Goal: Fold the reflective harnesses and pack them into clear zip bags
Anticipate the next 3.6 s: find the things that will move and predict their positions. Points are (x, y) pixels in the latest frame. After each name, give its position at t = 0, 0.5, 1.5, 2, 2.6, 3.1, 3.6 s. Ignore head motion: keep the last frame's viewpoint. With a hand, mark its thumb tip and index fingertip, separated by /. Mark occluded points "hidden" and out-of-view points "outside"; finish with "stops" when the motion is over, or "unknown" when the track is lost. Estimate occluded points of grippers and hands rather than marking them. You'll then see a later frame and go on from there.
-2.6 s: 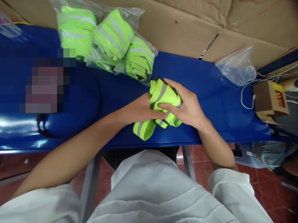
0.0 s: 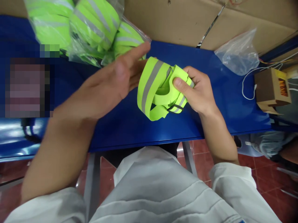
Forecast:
neon yellow reflective harness: (166, 89) (156, 97) (166, 97) (168, 101) (172, 93) (181, 77) (179, 79)
left hand: (138, 78)/(159, 48) (153, 69)/(157, 70) (171, 111)/(160, 65) (176, 123)/(176, 116) (166, 107)/(157, 111) (157, 86)/(160, 72) (175, 107)/(170, 101)
right hand: (173, 77)/(178, 86) (153, 96)/(164, 93) (163, 85)/(167, 85) (169, 75)/(164, 87) (176, 72)/(167, 78) (191, 57)/(180, 67) (191, 59)/(179, 64)

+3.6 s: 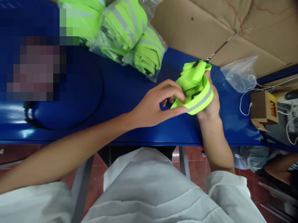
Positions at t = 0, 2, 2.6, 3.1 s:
neon yellow reflective harness: (194, 87) (169, 85) (174, 104) (174, 118)
empty clear zip bag: (241, 74) (254, 75) (204, 60) (187, 78)
left hand: (189, 111)/(183, 105) (181, 91)/(179, 81) (185, 114)/(182, 97) (179, 128)/(183, 101)
right hand: (208, 71)/(194, 74) (239, 54)/(226, 52) (198, 77)/(199, 74) (191, 95)/(180, 86)

